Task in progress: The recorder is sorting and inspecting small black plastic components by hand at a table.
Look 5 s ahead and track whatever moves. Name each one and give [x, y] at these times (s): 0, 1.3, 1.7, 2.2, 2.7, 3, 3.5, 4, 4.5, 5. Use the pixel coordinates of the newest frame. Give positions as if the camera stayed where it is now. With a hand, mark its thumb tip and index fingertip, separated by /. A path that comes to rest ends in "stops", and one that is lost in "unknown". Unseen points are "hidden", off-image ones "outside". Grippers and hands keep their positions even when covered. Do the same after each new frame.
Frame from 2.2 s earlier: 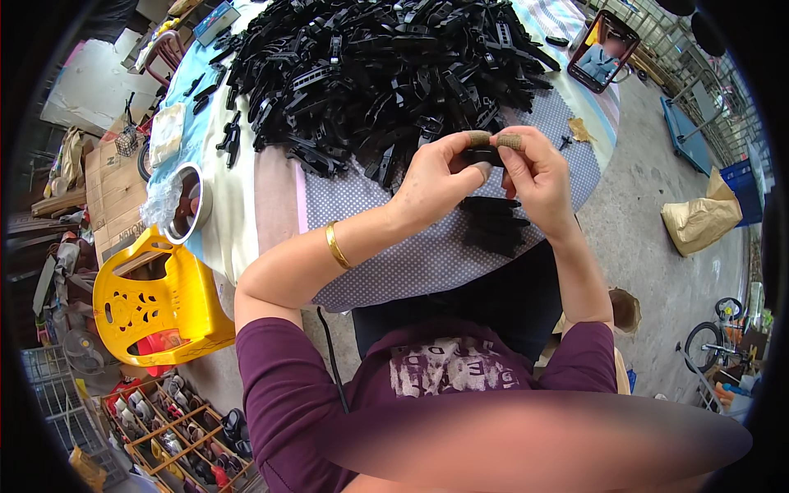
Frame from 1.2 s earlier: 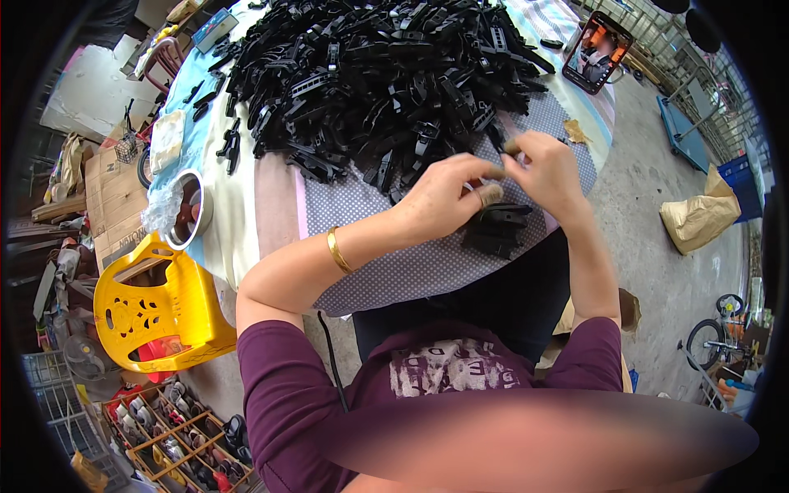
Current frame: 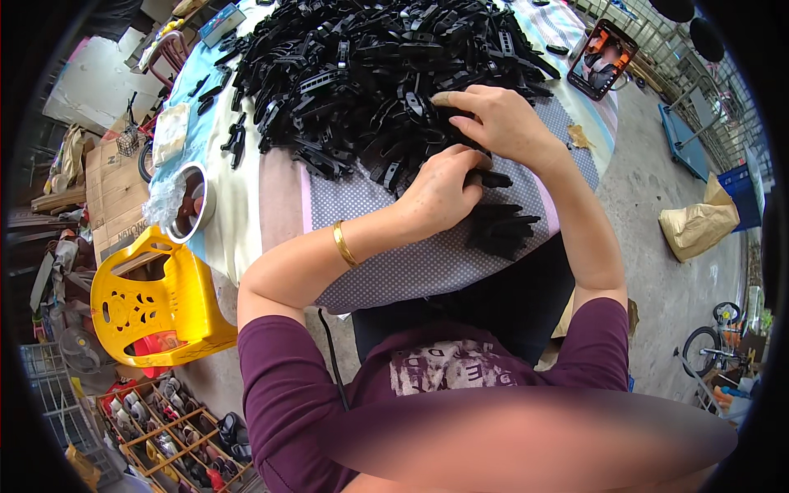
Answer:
black plastic clip: [492, 180] [492, 139] [506, 191] [498, 184] [493, 208] [493, 208] [493, 208] [493, 208] hidden hidden
black plastic clip: hidden hidden [522, 130] [522, 130] [498, 142] [482, 167] [495, 165] [496, 161] [505, 179] [497, 206]
left hand: [474, 182]/[483, 167] [482, 151]/[481, 122] [495, 198]/[515, 171] [490, 195]/[500, 165] [491, 166]/[485, 145] [491, 167]/[491, 141] [487, 156]/[484, 155] [495, 171]/[500, 145] [496, 184]/[505, 143] [457, 146]/[480, 126]
right hand: [459, 115]/[446, 95] [505, 141]/[513, 143] [508, 215]/[516, 180] [515, 181]/[513, 155] [520, 149]/[515, 138] [517, 163]/[512, 147] [516, 166]/[520, 144] [501, 190]/[503, 146] [518, 198]/[515, 181] [481, 175]/[489, 152]

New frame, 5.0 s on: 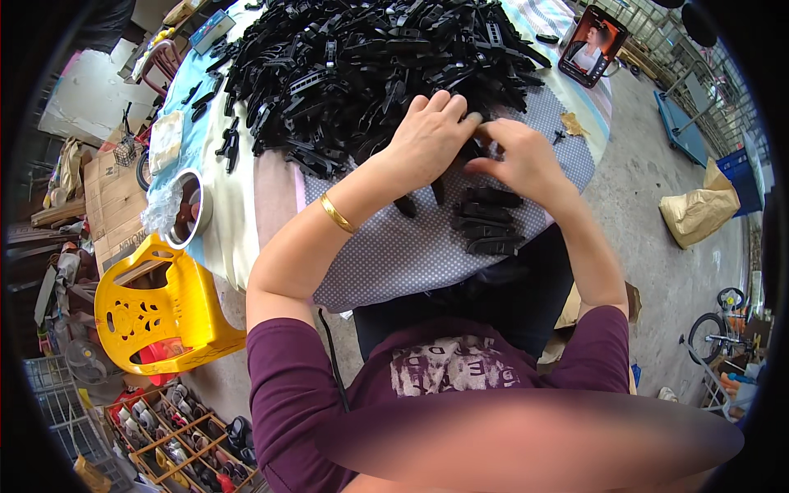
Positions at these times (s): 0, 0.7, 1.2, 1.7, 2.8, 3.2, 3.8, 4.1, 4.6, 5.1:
black plastic clip: hidden [482, 129] [483, 148] [500, 198] [487, 191] [487, 191] [487, 191] hidden hidden hidden
black plastic clip: hidden hidden hidden hidden [496, 115] [479, 129] [489, 148] [475, 199] [477, 192] [477, 192]
black plastic clip: hidden hidden hidden hidden hidden hidden hidden [478, 162] [492, 149] [469, 139]
left hand: [450, 139]/[473, 118] [460, 111]/[475, 117] [478, 158]/[485, 124] [494, 204]/[502, 185] [453, 112]/[466, 106] [470, 131]/[468, 109] [474, 135]/[481, 106] [439, 136]/[448, 113] [439, 124]/[448, 119] [438, 97]/[451, 97]
right hand: [475, 167]/[483, 144] [485, 142]/[484, 119] [496, 174]/[494, 148] [503, 138]/[501, 117] [501, 126]/[503, 103] [481, 141]/[488, 123] [491, 171]/[491, 151] [492, 210]/[486, 190] [494, 156]/[489, 138] [481, 145]/[473, 119]

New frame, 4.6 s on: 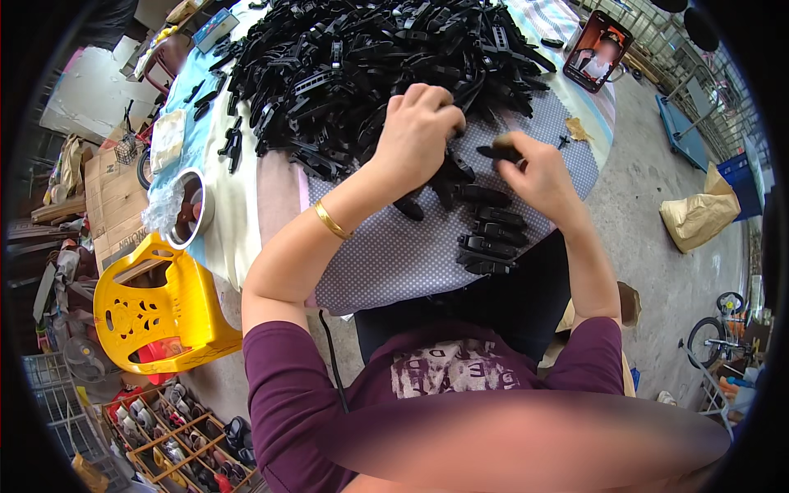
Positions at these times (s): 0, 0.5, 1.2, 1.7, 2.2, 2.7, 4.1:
red-cased smartphone: [598, 51] [598, 51] [598, 51] [598, 51] [598, 51] [599, 54] [561, 91]
black plastic clip: [498, 153] [476, 142] [470, 140] [496, 156] [520, 221] hidden hidden
left hand: [446, 128]/[455, 122] [446, 100]/[458, 100] [485, 144]/[491, 141] [489, 175]/[502, 141] [508, 240]/[530, 203] [505, 252]/[533, 218] [506, 297]/[534, 282]
right hand: [500, 161]/[495, 142] [489, 149]/[481, 123] [501, 155]/[491, 137] [505, 177]/[501, 140] [610, 76]/[605, 72] [609, 79]/[602, 73] [636, 58]/[628, 57]

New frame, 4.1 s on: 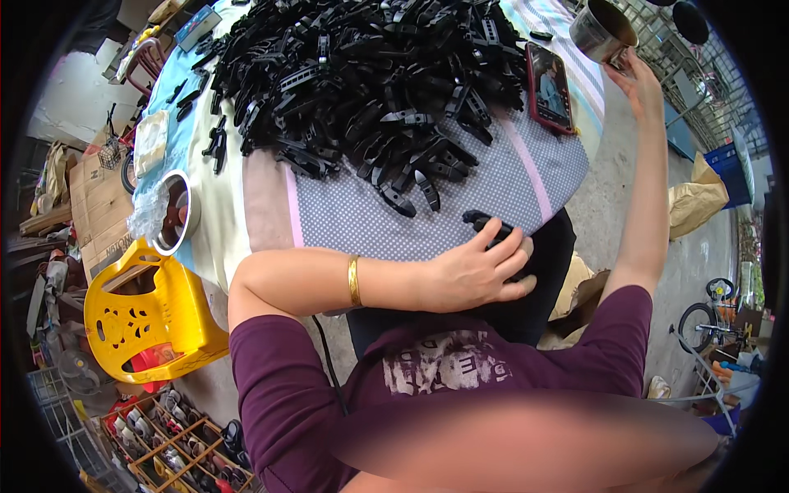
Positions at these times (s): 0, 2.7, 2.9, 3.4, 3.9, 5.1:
red-cased smartphone: [550, 89] [550, 89] [550, 89] [550, 89] [550, 89] [599, 56]
stainless steel mug: [602, 32] [592, 260] [547, 255] [607, 60] [579, 46] [571, 39]
left hand: [501, 292]/[529, 276] [486, 300]/[505, 289] [474, 300]/[493, 288] [491, 297]/[510, 285] [495, 281]/[521, 261] [497, 283]/[522, 265]
right hand: [629, 53]/[620, 52] [712, 383]/[678, 237] [639, 306]/[629, 253] [638, 78]/[629, 80] [606, 57]/[597, 62] [627, 45]/[618, 46]

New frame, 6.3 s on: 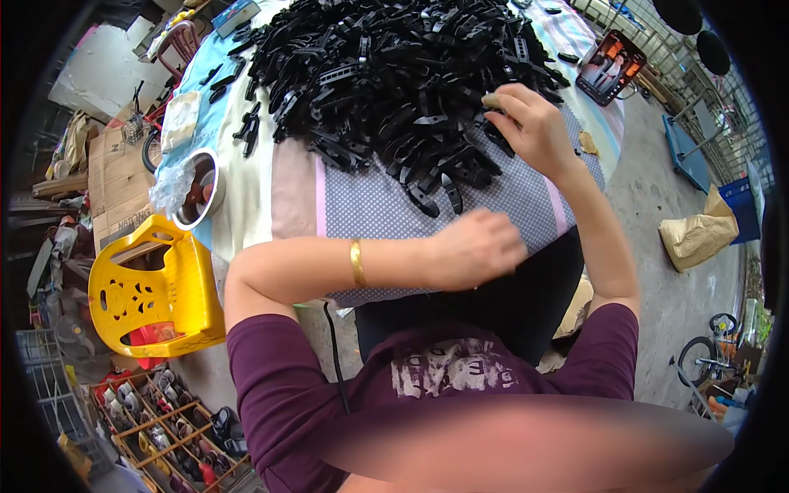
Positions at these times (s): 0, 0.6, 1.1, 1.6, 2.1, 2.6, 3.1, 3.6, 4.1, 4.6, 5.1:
black plastic clip: hidden hidden [445, 84] [420, 88] [435, 98] [449, 98] [456, 103] [481, 218] stops
black plastic clip: hidden hidden hidden hidden hidden hidden hidden hidden [431, 97] [446, 112] [446, 111]
left hand: [494, 267]/[510, 249] [469, 167]/[473, 161] [445, 106]/[434, 86] [420, 99]/[419, 82] [440, 109]/[441, 88] [440, 109]/[440, 81] [449, 124]/[458, 87] [467, 147]/[469, 110] [407, 92]/[410, 86] [416, 95]/[440, 104] [431, 98]/[439, 97]
right hand: [496, 114]/[491, 101] [488, 107]/[481, 93] [479, 88]/[487, 73] [459, 92]/[453, 76] [451, 97]/[447, 84] [449, 106]/[456, 72] [468, 114]/[459, 84] [464, 115]/[465, 106] [475, 137]/[463, 122] [475, 108]/[469, 99] [461, 122]/[455, 98]

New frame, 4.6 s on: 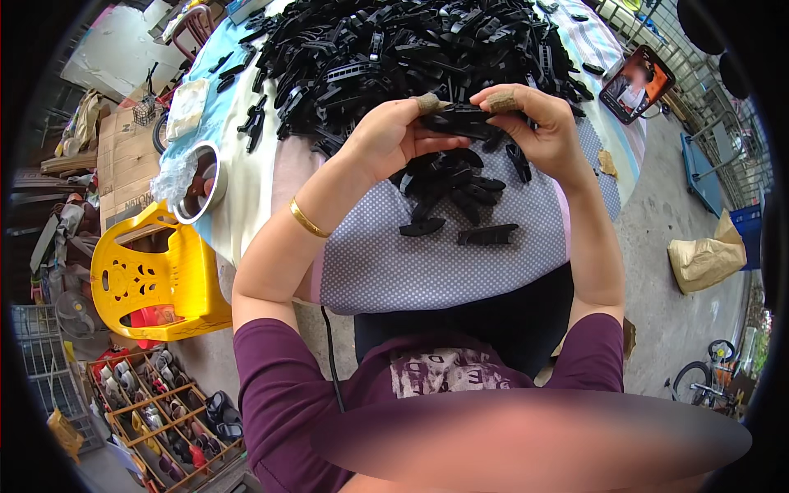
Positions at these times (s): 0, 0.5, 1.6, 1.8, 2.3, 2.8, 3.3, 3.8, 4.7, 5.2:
black plastic clip: [459, 121] [458, 120] [528, 270] stops
black plastic clip: hidden hidden [513, 120] [520, 138] [458, 116] [447, 124] [453, 118] [468, 123] [489, 221] [486, 240]
black plastic clip: hidden hidden hidden hidden hidden hidden hidden hidden [482, 115] [456, 125]
left hand: [428, 99]/[453, 110] [443, 104]/[452, 102] [501, 130]/[499, 106] [501, 130]/[502, 101] [439, 121]/[450, 95] [427, 111]/[440, 118] [436, 118]/[444, 102] [448, 129]/[452, 103] [488, 218]/[498, 176] [437, 117]/[442, 111]
right hand: [491, 118]/[484, 108] [473, 133]/[470, 106] [516, 152]/[527, 127] [518, 169]/[519, 130] [497, 98]/[475, 84] [464, 125]/[462, 110] [474, 113]/[467, 102] [462, 128]/[466, 98] [483, 126]/[491, 113] [460, 142]/[456, 127]

